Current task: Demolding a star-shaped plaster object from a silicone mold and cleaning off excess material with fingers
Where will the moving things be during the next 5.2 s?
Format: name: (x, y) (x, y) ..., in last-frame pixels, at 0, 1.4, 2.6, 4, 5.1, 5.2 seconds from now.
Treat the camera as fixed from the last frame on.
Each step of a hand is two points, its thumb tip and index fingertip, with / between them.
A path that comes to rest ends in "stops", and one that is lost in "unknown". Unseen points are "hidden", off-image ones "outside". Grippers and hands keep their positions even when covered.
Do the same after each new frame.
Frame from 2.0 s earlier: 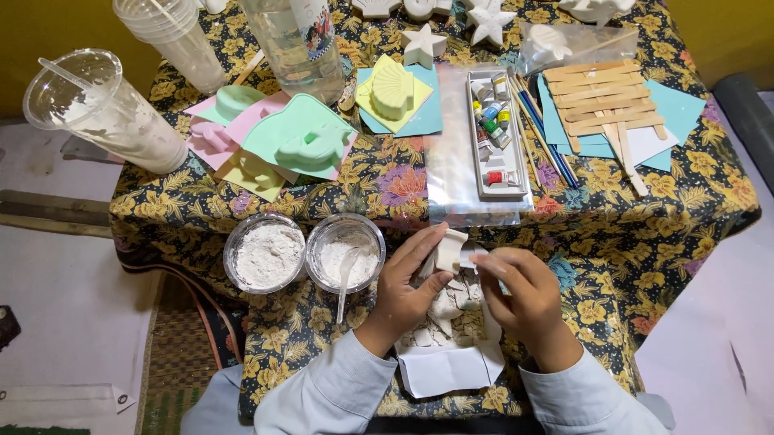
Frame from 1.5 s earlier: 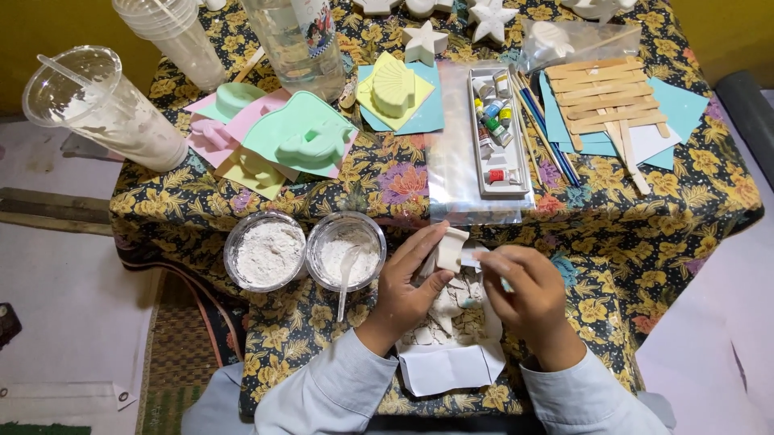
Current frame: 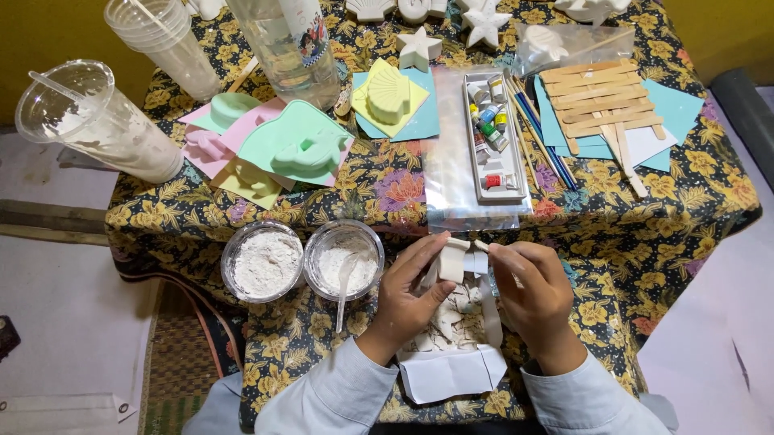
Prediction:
white plaster figure: (447, 262) (471, 283) (429, 265) (429, 270) (437, 280) (438, 278)
wooden popsicle stick: (498, 257) (530, 284) (501, 261) (482, 287) hidden hidden
left hand: (461, 284)/(448, 238) (469, 303)/(470, 302) (428, 282)/(425, 251) (425, 285)/(419, 234) (431, 294)/(428, 230) (431, 292)/(430, 232)
right hand: (496, 252)/(490, 245) (491, 298)/(475, 259) (496, 267)/(486, 249) (481, 295)/(482, 280) (474, 297)/(471, 287) (474, 308)/(464, 289)

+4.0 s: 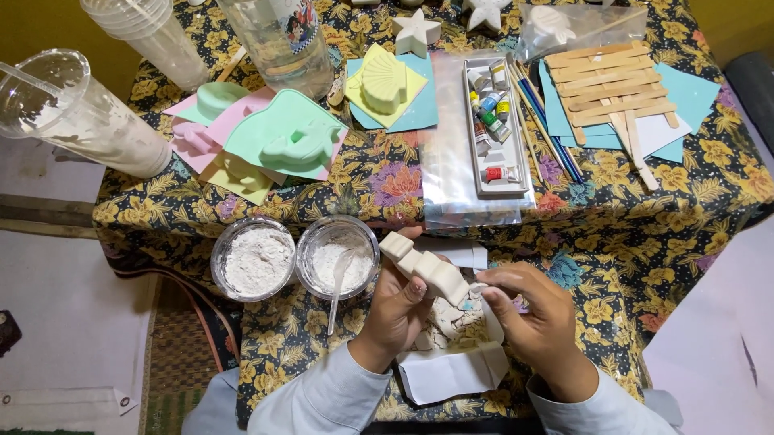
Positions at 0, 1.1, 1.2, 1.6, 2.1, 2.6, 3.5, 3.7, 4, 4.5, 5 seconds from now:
wooden popsicle stick: (480, 288) hidden hidden (467, 315) stops
small gray sandpaper piece: hidden hidden hidden (515, 326) (563, 332) (483, 268) (470, 276) (474, 269) (479, 273) (460, 287) (470, 287)
left hand: (422, 284)/(416, 230) (428, 293)/(426, 226) (428, 291)/(428, 228) (427, 269)/(440, 228) (423, 270)/(440, 228) (408, 260)/(412, 218) (420, 265)/(415, 214) (419, 266)/(413, 212) (417, 264)/(411, 210) (418, 261)/(420, 215) (423, 275)/(426, 221)
right hand: (480, 294)/(481, 278) (473, 294)/(471, 284) (473, 305)/(462, 286) (522, 335)/(537, 311) (567, 339)/(560, 326) (480, 266)/(462, 269) (453, 278)/(461, 284) (457, 274)/(467, 277) (460, 275)/(470, 280) (444, 290)/(460, 289) (458, 286)/(466, 290)

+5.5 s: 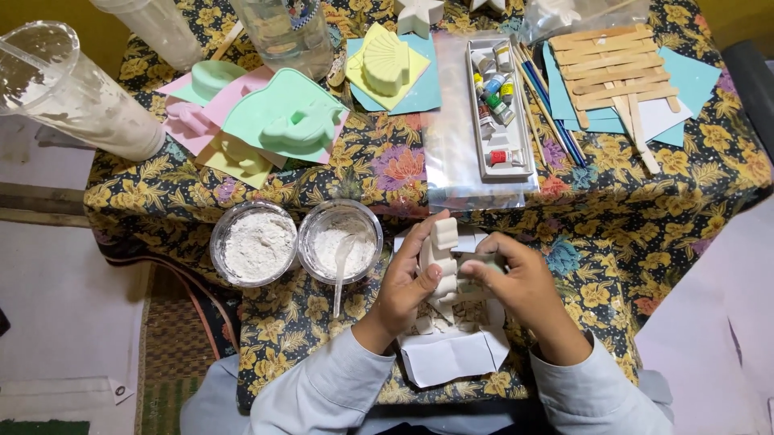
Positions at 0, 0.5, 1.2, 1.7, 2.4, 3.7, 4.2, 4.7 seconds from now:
white plaster figure: (441, 259) (446, 259) (443, 258) (446, 262) (444, 267) (446, 269) (450, 269) (454, 270)
small gray sandpaper piece: (476, 262) (476, 270) (486, 258) (491, 255) (496, 249) (476, 267) (481, 260) (488, 260)
left hand: (441, 264)/(446, 208) (448, 270)/(454, 215) (443, 268)/(446, 209) (443, 267)/(454, 213) (457, 276)/(462, 236) (440, 249)/(454, 242) (446, 252)/(457, 247) (449, 255)/(459, 251)
right hand: (466, 269)/(476, 272) (463, 272)/(472, 275) (475, 261)/(484, 269) (477, 257)/(484, 265) (485, 253)/(495, 261) (461, 272)/(472, 270) (470, 262)/(477, 261) (473, 260)/(480, 260)

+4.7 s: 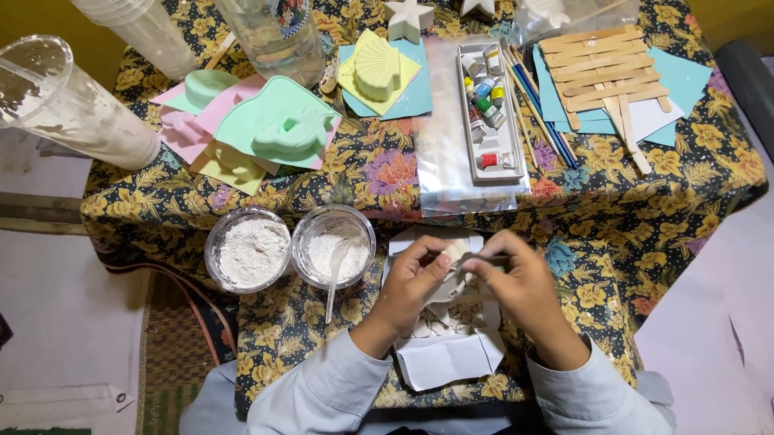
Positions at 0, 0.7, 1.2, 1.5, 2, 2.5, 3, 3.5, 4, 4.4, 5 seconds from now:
small gray sandpaper piece: (483, 262) (487, 253) (481, 256) (482, 254) (478, 258) (505, 242) (480, 256) (478, 261) (478, 261) (473, 263) (470, 265)
right hand: (468, 262)/(475, 262) (472, 254)/(484, 258) (464, 258)/(474, 260) (463, 257)/(478, 262) (463, 259)/(478, 265) (494, 240)/(509, 249) (461, 257)/(475, 263) (460, 260)/(478, 265) (466, 258)/(488, 263) (463, 261)/(481, 264) (461, 262)/(478, 265)

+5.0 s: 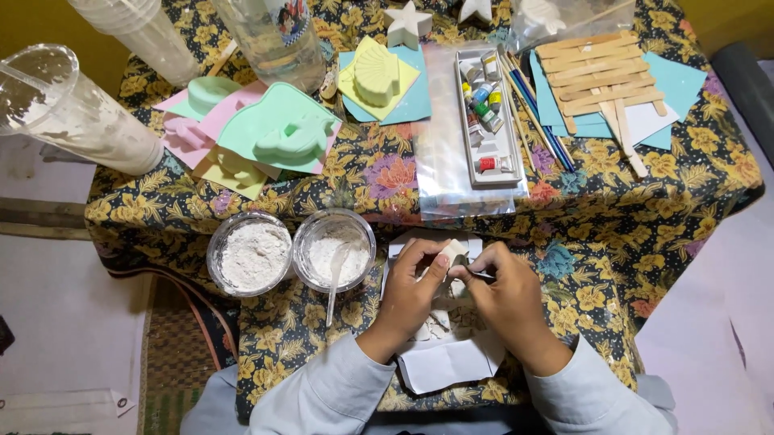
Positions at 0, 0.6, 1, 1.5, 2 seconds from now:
small gray sandpaper piece: (468, 267) (469, 266) (500, 252) (469, 264) (466, 268)
left hand: (446, 256)/(449, 250) (445, 256)/(449, 250) (437, 249)/(454, 250) (429, 247)/(439, 248) (430, 249)/(439, 244)
right hand: (459, 264)/(476, 267) (452, 266)/(478, 269) (492, 248)/(514, 251) (459, 266)/(472, 267) (451, 273)/(465, 272)

